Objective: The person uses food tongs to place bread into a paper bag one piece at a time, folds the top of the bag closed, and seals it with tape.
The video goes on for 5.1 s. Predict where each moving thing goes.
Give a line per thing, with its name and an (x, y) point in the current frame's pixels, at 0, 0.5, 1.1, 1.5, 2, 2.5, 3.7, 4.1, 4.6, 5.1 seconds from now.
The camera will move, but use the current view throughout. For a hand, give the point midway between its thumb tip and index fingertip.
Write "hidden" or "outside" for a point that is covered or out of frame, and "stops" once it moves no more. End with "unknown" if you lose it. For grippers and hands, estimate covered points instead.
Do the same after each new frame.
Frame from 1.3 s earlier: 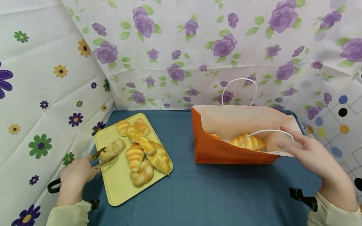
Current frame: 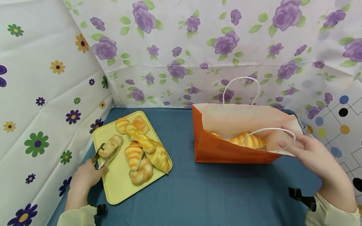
metal food tongs with black handle: (101, 162) (99, 163) (98, 164) (97, 163) (103, 152) (133, 141) (222, 123) (225, 123) (230, 129) (233, 129)
pale ridged bread roll: (111, 146) (111, 146) (109, 146) (106, 143) (116, 124) (154, 116) (258, 122) (258, 123) (253, 132) (257, 135)
left hand: (100, 163) (101, 162) (99, 161) (96, 159) (106, 145) (138, 135) (227, 125) (229, 126) (229, 131) (235, 132)

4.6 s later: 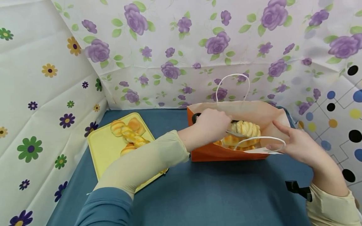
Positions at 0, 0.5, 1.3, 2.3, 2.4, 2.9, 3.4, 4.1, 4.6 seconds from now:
metal food tongs with black handle: (223, 127) (227, 127) (224, 128) (229, 129) (230, 128) (212, 125) (191, 127) (128, 144) (103, 160)
pale ridged bread roll: (245, 129) (250, 132) (250, 141) (247, 142) stops
left hand: (223, 129) (228, 130) (226, 137) (232, 132) (233, 131) (221, 122) (196, 121) (134, 136) (108, 150)
right hand: (264, 130) (264, 130) (265, 126) (265, 128) (265, 128) (265, 128) (269, 127) (280, 129) (275, 135)

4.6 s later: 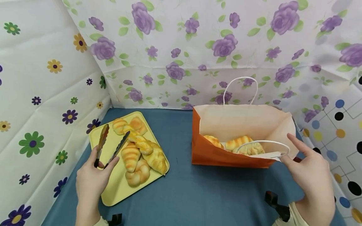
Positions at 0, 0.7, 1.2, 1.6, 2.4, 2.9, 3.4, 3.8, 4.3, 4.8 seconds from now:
metal food tongs with black handle: (104, 158) (105, 171) (104, 145) (114, 134) (117, 123) (117, 125) (116, 123) (113, 125) (113, 125) (128, 113)
long twisted yellow bread: (139, 140) (139, 140) (139, 140) (139, 140) (139, 140) (137, 138) (135, 138) (135, 137) (138, 129) (162, 108)
left hand: (110, 149) (108, 164) (114, 144) (121, 135) (122, 123) (122, 124) (120, 126) (116, 128) (121, 127) (135, 114)

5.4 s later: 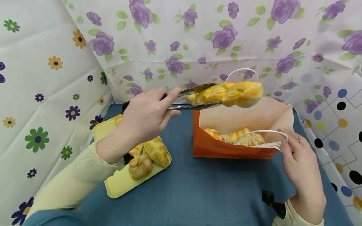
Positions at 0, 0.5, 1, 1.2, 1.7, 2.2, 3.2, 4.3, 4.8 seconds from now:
metal food tongs with black handle: (174, 100) (206, 108) (214, 115) (217, 118) (216, 122) (216, 122) (221, 116) (207, 116) (179, 118)
long twisted yellow bread: (226, 94) (248, 111) (244, 122) (241, 125) (237, 126) (237, 127) (228, 128) stops
left hand: (180, 102) (208, 110) (213, 119) (214, 119) (213, 128) (214, 129) (223, 114) (210, 113) (180, 115)

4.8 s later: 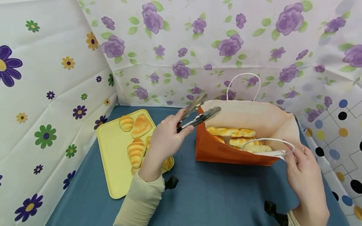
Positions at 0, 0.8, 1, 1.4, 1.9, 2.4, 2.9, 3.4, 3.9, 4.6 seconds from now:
metal food tongs with black handle: (186, 121) (137, 136) (125, 145) (116, 157) (113, 163) (117, 164) (124, 164) (125, 165) (125, 165) (120, 168)
left hand: (187, 117) (139, 131) (128, 140) (117, 151) (116, 157) (122, 161) (129, 166) (129, 167) (129, 168) (125, 171)
right hand: (282, 145) (289, 143) stops

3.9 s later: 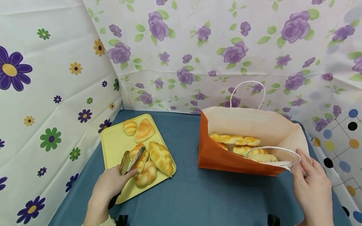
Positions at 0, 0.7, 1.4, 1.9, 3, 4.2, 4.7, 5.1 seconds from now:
metal food tongs with black handle: (127, 170) (122, 172) (127, 172) (124, 173) (120, 170) (120, 169) (117, 168) (115, 168)
orange-striped croissant: (139, 158) (139, 158) (133, 158) (131, 159) (128, 152) (128, 152) (126, 150) (126, 148)
left hand: (131, 173) (127, 176) (131, 178) (128, 173) (122, 164) (120, 165) (118, 164) (118, 162)

